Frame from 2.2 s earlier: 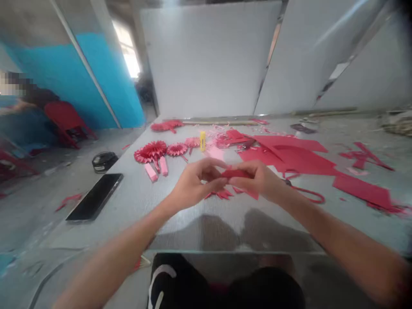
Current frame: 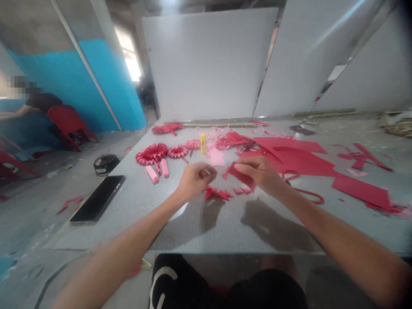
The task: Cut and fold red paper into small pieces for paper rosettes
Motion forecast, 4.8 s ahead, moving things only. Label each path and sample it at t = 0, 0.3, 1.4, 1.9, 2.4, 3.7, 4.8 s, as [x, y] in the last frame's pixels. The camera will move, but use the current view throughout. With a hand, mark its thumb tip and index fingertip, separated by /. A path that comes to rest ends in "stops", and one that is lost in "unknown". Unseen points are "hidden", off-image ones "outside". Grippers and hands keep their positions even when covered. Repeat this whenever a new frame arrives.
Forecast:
red paper strip: [241, 176] [246, 180] [193, 147] [192, 147] [195, 146] [192, 157] [192, 161]
left hand: [216, 176]/[217, 175] [214, 172]/[214, 170] [197, 156]/[197, 145] [196, 159]/[201, 148] [203, 162]/[205, 150] [223, 171]/[220, 168] [222, 171]/[218, 166]
right hand: [234, 165]/[249, 176] [235, 164]/[251, 175] [233, 172]/[222, 171] unknown

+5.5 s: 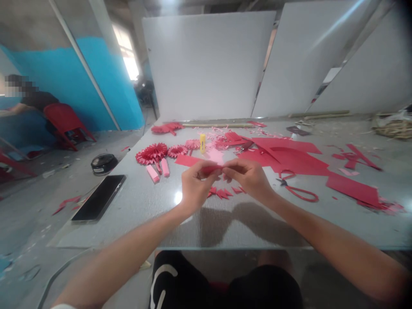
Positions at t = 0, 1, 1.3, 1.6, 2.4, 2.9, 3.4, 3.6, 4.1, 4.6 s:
red paper strip: [193, 162] [192, 162] [191, 162] [191, 161] [196, 156] [197, 152] [199, 153] [198, 152] [215, 157] [213, 157]
right hand: [223, 170]/[222, 169] [224, 169]/[225, 169] [224, 169]/[226, 170] [224, 171]/[226, 172] [225, 169]/[225, 178] [223, 172]/[225, 185] [223, 172]/[223, 183] [224, 175]/[219, 165] [228, 174]/[221, 173] [226, 171]/[227, 173]

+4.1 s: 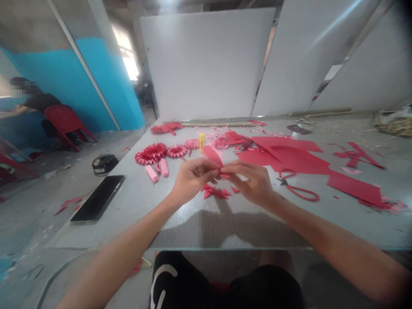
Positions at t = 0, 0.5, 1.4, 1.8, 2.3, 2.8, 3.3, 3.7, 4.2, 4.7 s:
red paper strip: [213, 157] [212, 157] [217, 149] [220, 152] [224, 168] [216, 148] [216, 153] [217, 154] [223, 144] [223, 152]
left hand: [223, 172]/[220, 170] [222, 174]/[220, 171] [223, 175]/[219, 172] [228, 179]/[221, 178] [223, 177]/[221, 181] [225, 177]/[216, 176] [222, 171]/[216, 173] [223, 172]/[216, 173] [220, 169]/[216, 168] [215, 165]/[214, 163]
right hand: [227, 174]/[220, 173] [225, 171]/[225, 173] [228, 174]/[227, 175] [231, 176]/[227, 180] [230, 176]/[227, 180] [223, 174]/[230, 171] [222, 173]/[227, 168] [223, 171]/[228, 168] [231, 175]/[228, 177] [233, 176]/[226, 179]

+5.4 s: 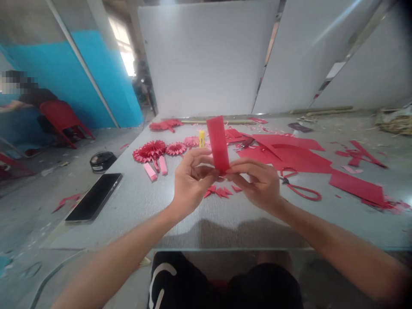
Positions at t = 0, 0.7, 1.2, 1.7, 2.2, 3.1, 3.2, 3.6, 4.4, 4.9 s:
red paper strip: [218, 145] [214, 150] [213, 151] [212, 151] [211, 154] [213, 152] [214, 148] [212, 146] [214, 154] [216, 154]
left hand: [222, 172]/[210, 154] [225, 173]/[222, 167] [226, 175]/[222, 168] [224, 179]/[224, 165] [223, 180]/[226, 161] [218, 175]/[218, 158] [219, 174]/[219, 160] [214, 166]/[214, 160] [224, 175]/[221, 166] [223, 173]/[215, 164]
right hand: [228, 174]/[227, 175] [227, 171]/[232, 168] [228, 169]/[232, 171] [227, 170]/[231, 165] [226, 170]/[231, 161] [225, 173]/[222, 161] [227, 174]/[224, 168] [232, 175]/[229, 179] [226, 173]/[232, 169] [226, 174]/[222, 172]

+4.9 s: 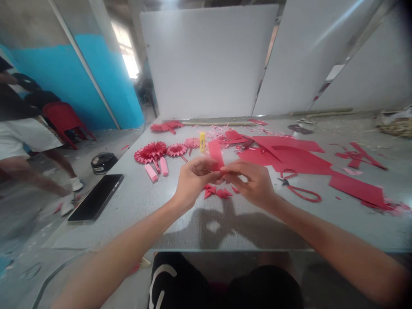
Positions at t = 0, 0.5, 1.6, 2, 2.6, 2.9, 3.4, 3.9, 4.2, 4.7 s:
red paper strip: [216, 155] [219, 162] [216, 190] [217, 190] [229, 187] [224, 191] [214, 194] [221, 188] [219, 194] [227, 196]
left hand: [223, 174]/[216, 165] [220, 167]/[220, 168] [219, 171]/[218, 177] [220, 175]/[219, 179] [203, 172]/[202, 179] [213, 171]/[216, 176] [212, 180]/[217, 183] [196, 163]/[199, 165] [225, 176]/[223, 163] [223, 172]/[225, 168]
right hand: [226, 175]/[222, 173] [232, 174]/[223, 174] [233, 170]/[231, 173] [225, 176]/[224, 179] [237, 172]/[237, 179] [232, 174]/[232, 179] [228, 173]/[225, 175] [230, 171]/[231, 176] [230, 168]/[223, 167] [227, 172]/[222, 172]

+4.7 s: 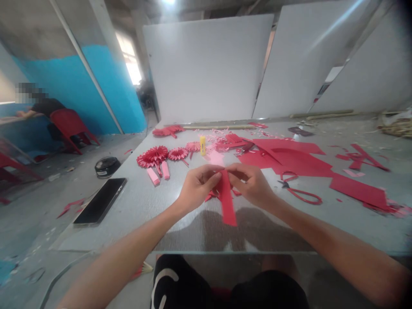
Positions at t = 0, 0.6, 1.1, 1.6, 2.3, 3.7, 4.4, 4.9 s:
red paper strip: [227, 198] [206, 157] [220, 165] [220, 175] [230, 196] [221, 181] [216, 199] [221, 186]
left hand: [222, 175]/[225, 171] [217, 167]/[209, 157] [211, 177]/[223, 174] [219, 176]/[225, 175] [229, 191]/[233, 167] [225, 180]/[223, 181] [220, 179]/[220, 183] [212, 168]/[212, 169]
right hand: [226, 175]/[222, 175] [225, 176]/[226, 175] [226, 176]/[224, 177] [226, 175]/[226, 173] [232, 186]/[229, 188] [230, 178]/[226, 180] [225, 181]/[221, 183] [231, 171]/[230, 176]

